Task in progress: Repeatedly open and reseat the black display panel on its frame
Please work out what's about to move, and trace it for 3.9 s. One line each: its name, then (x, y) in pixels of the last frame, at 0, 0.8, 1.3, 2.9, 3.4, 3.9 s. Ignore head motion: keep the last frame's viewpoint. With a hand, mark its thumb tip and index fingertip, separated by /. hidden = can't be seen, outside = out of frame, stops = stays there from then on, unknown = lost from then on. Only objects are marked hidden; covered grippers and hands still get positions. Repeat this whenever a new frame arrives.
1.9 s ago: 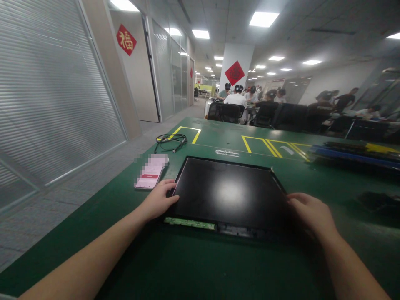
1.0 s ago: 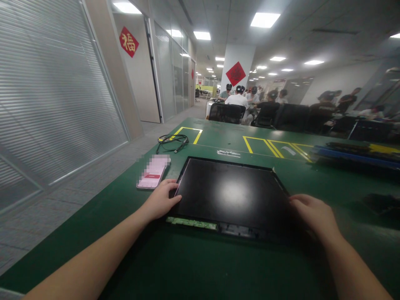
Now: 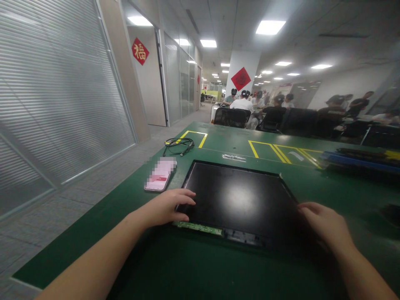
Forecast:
left hand: (187, 220)/(196, 209) (188, 217)/(196, 209) (185, 198)/(189, 190) (193, 193)/(186, 177) (193, 193)/(192, 178) (193, 192)/(192, 179)

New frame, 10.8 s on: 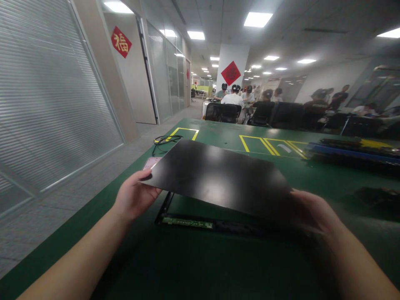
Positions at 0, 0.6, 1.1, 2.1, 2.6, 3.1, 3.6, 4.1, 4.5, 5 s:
black display panel: (223, 178) (222, 176) (228, 185) (228, 188) (227, 188) (229, 188) (228, 187) (227, 188) (227, 189) (228, 192)
left hand: (155, 171)/(161, 156) (168, 179)/(173, 164) (179, 192)/(183, 175) (179, 197)/(184, 181) (180, 197)/(184, 176) (181, 195)/(182, 179) (181, 196)/(181, 179) (182, 189)/(182, 177) (179, 192)/(178, 182) (179, 197)/(179, 187)

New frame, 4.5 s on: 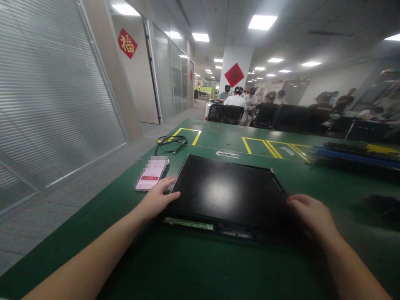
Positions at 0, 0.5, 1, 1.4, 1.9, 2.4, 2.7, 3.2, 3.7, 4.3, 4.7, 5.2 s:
left hand: (181, 193)/(180, 182) (181, 197)/(181, 188) (181, 198)/(181, 189) (181, 198)/(181, 190) (182, 198)/(180, 191) (183, 200)/(181, 189) (182, 206)/(182, 190) (176, 216)/(186, 199) (176, 213)/(188, 204) (179, 209)/(187, 200) (183, 201)/(187, 198) (176, 193)/(182, 183)

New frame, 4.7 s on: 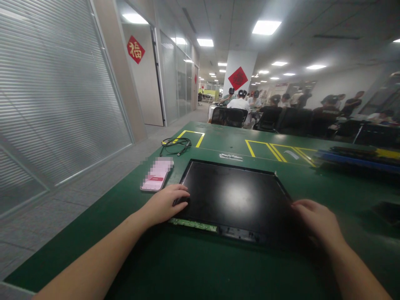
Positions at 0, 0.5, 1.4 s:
left hand: (187, 203)/(191, 199) (181, 194)/(186, 185) (181, 186)/(182, 176)

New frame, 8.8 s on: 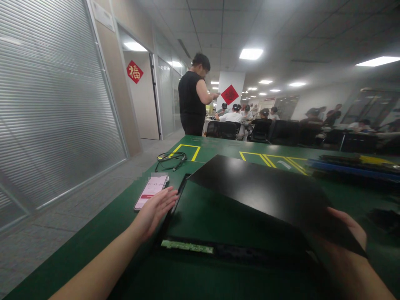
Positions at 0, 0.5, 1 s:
black display panel: (269, 193) (240, 200) (217, 197)
left hand: (169, 191)/(173, 187) (166, 193)/(171, 179) (162, 191)/(166, 178)
right hand: (319, 211)/(321, 206) (292, 211)/(294, 210) (285, 215)/(282, 205)

